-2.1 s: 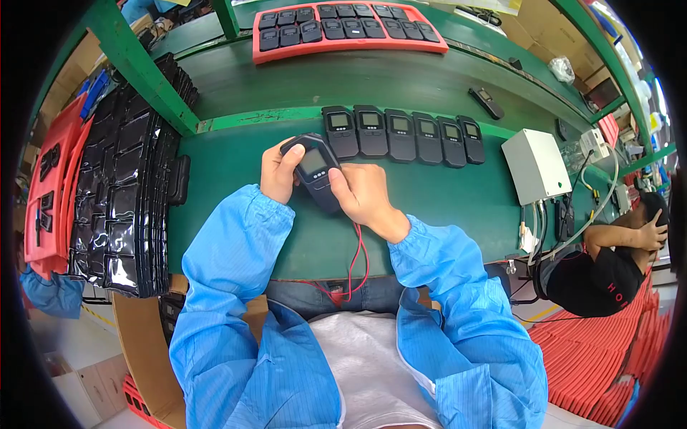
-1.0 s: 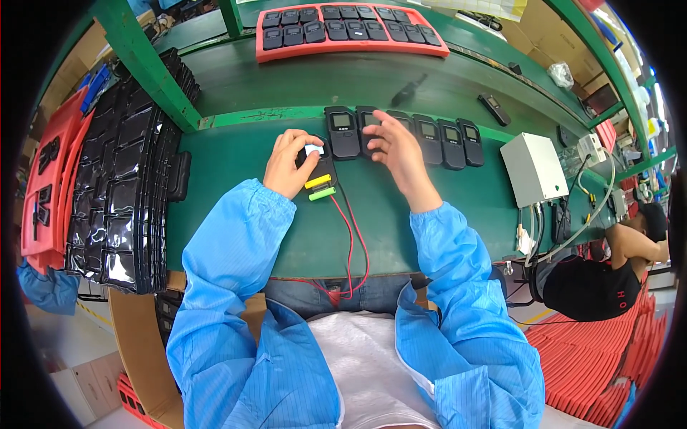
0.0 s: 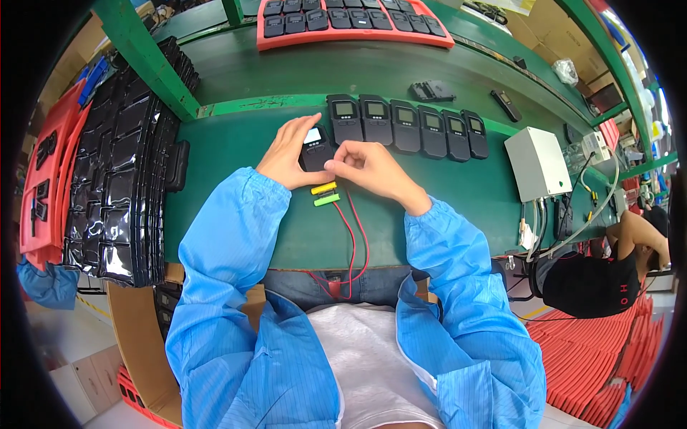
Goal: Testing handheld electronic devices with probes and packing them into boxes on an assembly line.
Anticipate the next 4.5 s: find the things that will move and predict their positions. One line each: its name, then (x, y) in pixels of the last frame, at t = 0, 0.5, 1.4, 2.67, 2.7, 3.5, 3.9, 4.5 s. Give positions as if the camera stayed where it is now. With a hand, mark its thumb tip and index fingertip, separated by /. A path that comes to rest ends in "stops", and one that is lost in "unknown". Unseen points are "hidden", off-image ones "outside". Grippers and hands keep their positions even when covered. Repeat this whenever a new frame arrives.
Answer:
black handheld tester: (346, 118) (346, 118) (340, 111) (267, 134) (268, 136) (281, 153) (289, 163) (296, 211)
yellow and green battery probe: (325, 194) (325, 194) (325, 194) (311, 165) (312, 162) hidden hidden hidden
left hand: (330, 179)/(319, 116) (324, 180)/(308, 112) (325, 152)/(314, 120) (245, 113)/(260, 108) (248, 115)/(259, 110) (295, 141)/(265, 125) (314, 156)/(267, 137) (329, 214)/(273, 193)
right hand: (329, 168)/(337, 166) (341, 154)/(345, 134) (373, 117)/(374, 104) (315, 183)/(316, 156) (315, 176)/(317, 148) (316, 184)/(312, 151) (314, 187)/(313, 161) (308, 219)/(311, 212)

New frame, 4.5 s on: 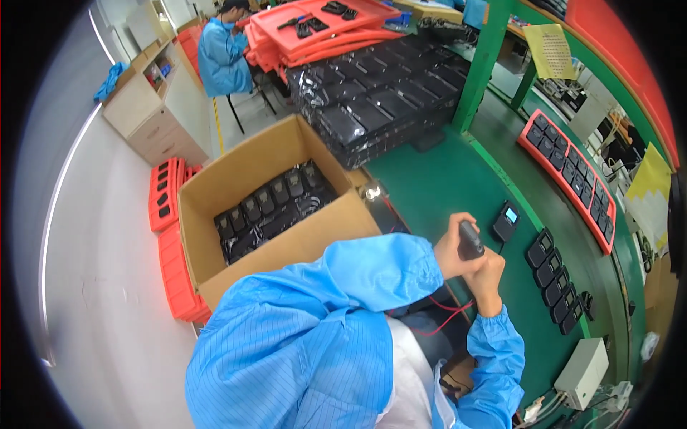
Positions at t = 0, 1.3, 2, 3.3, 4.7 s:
black handheld tester: (470, 240) (480, 227) (469, 223) (453, 224) (482, 268)
bunch of black handheld testers: hidden (253, 279) (248, 276) (249, 245) (471, 190)
left hand: (482, 261)/(472, 218) (247, 282)/(233, 268) (249, 274)/(238, 261) (266, 256)/(257, 236) (478, 192)/(492, 157)
right hand: (463, 253)/(469, 252) (476, 223)/(470, 235) (461, 220)/(458, 229) (439, 237)/(449, 233) (480, 284)/(489, 287)

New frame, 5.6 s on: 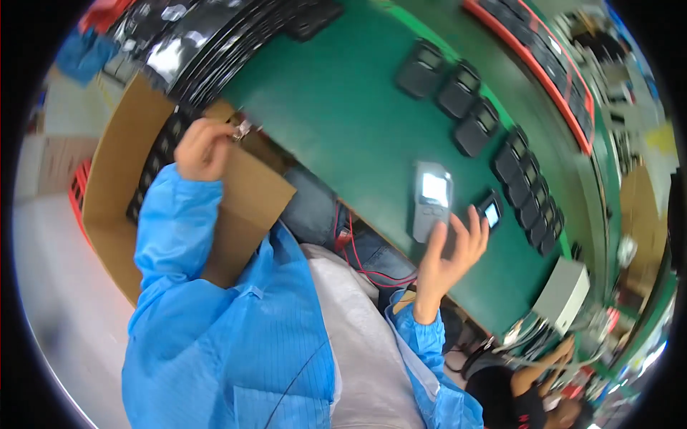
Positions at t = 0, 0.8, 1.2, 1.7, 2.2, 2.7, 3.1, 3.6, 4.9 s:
bunch of black handheld testers: hidden (211, 193) (207, 190) (217, 172) (221, 155) (222, 147) (157, 149) (347, 39) (401, 55)
left hand: (220, 133)/(230, 123) (208, 203)/(192, 198) (208, 206)/(188, 199) (224, 179)/(203, 170) (226, 162)/(201, 153) (216, 147)/(213, 141) (168, 143)/(140, 136) (355, 48)/outside (302, 140)/(328, 115)
right hand: (438, 224)/(449, 216) (463, 225)/(465, 219) (460, 224)/(463, 217) (458, 223)/(462, 216) (453, 221)/(457, 214) (453, 222)/(457, 215) (448, 223)/(452, 216) stops

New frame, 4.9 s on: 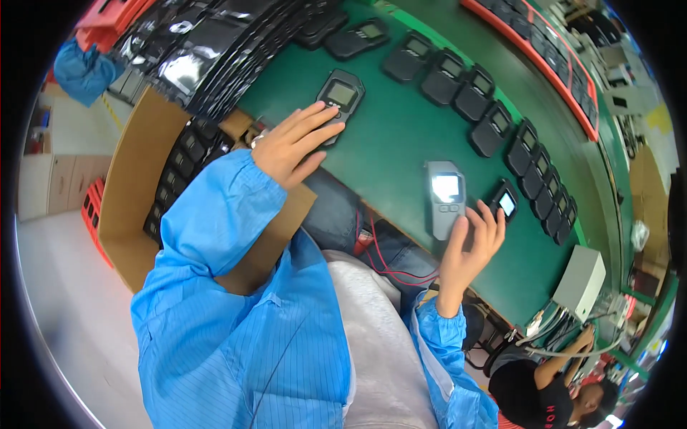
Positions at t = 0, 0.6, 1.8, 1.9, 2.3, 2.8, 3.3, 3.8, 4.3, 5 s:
black handheld tester: (337, 104) (307, 97) (307, 97) (307, 97) (307, 97) (307, 97) (307, 97) (307, 97) (311, 102) (404, 126)
bunch of black handheld testers: hidden (197, 136) (196, 117) (201, 122) (199, 130) (199, 131) (187, 141) (194, 132) (197, 184) (336, 79)
left hand: (319, 146)/(344, 121) (222, 163)/(215, 151) (205, 104)/(186, 112) (211, 110)/(194, 116) (221, 117)/(205, 110) (225, 119)/(208, 110) (201, 137)/(180, 129) (202, 141)/(181, 126) (207, 200)/(187, 132) (330, 106)/(334, 65)
right hand: (463, 219)/(468, 212) (472, 217)/(476, 209) (481, 221)/(483, 213) (483, 222)/(483, 215) (485, 221)/(486, 212) (484, 220)/(487, 211) unknown

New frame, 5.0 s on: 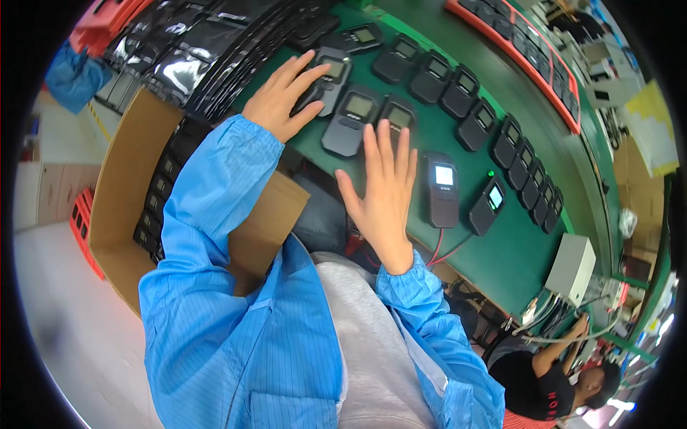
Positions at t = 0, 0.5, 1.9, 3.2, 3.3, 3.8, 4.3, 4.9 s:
black handheld tester: (487, 206) (487, 206) (487, 206) (487, 206) (487, 206) (487, 206) (509, 228) (527, 265)
black handheld tester: (442, 190) (442, 190) (442, 190) (442, 190) (445, 192) (475, 219) (485, 230) (485, 230)
bunch of black handheld testers: (327, 80) (336, 76) (306, 96) stops
bunch of black handheld testers: hidden (147, 191) (167, 175) (157, 204) (156, 204) (73, 208) (429, 148) (449, 152)
left hand: (322, 107)/(326, 67) (331, 104)/(338, 70) (181, 167)/(161, 162) (164, 199)/(142, 192) (164, 199)/(144, 192) (62, 197)/(73, 173) (416, 152)/(411, 90) (415, 183)/(442, 159)
right hand: (345, 171)/(365, 129) (344, 145)/(357, 109) unknown

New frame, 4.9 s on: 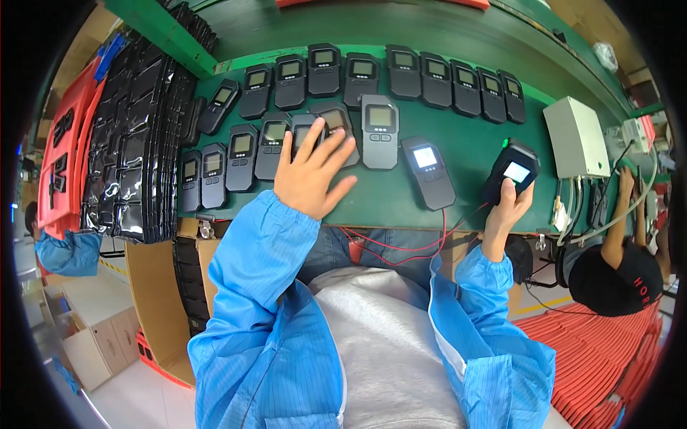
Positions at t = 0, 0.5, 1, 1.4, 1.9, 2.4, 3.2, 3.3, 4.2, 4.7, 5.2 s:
black handheld tester: (511, 175) (514, 163) (502, 14) (481, 22) hidden hidden hidden hidden (518, 34) stops
green battery probe: hidden (483, 163) (483, 163) (483, 163) (483, 163) (487, 153) (493, 138) (505, 132) (446, 68) (411, 86) (413, 97)
bunch of black handheld testers: (338, 133) (349, 144) stops
pair of black handheld testers: (195, 333) (195, 333) (195, 333) (204, 324) (204, 331) (202, 332) (142, 334) (125, 332) (382, 70) (388, 67) (388, 77)
left hand: (344, 176)/(349, 139) (369, 164)/(346, 122) (235, 260)/(231, 251) (200, 322)/(197, 326) (205, 316)/(193, 325) (206, 329)/(195, 334) (130, 338)/(131, 322) (116, 339)/(113, 309) (394, 86)/(371, 50) (402, 94)/(373, 47) (408, 114)/(377, 57)
right hand: (510, 168)/(512, 158) (536, 153)/(513, 145) (527, 16)/(518, 14) (509, 35)/(506, 31) (523, 151)/(523, 144) (469, 161)/(482, 147) (479, 147)/(491, 134) (498, 133)/(502, 122) (445, 82)/(441, 67) (412, 94)/(411, 72) (412, 111)/(421, 96)

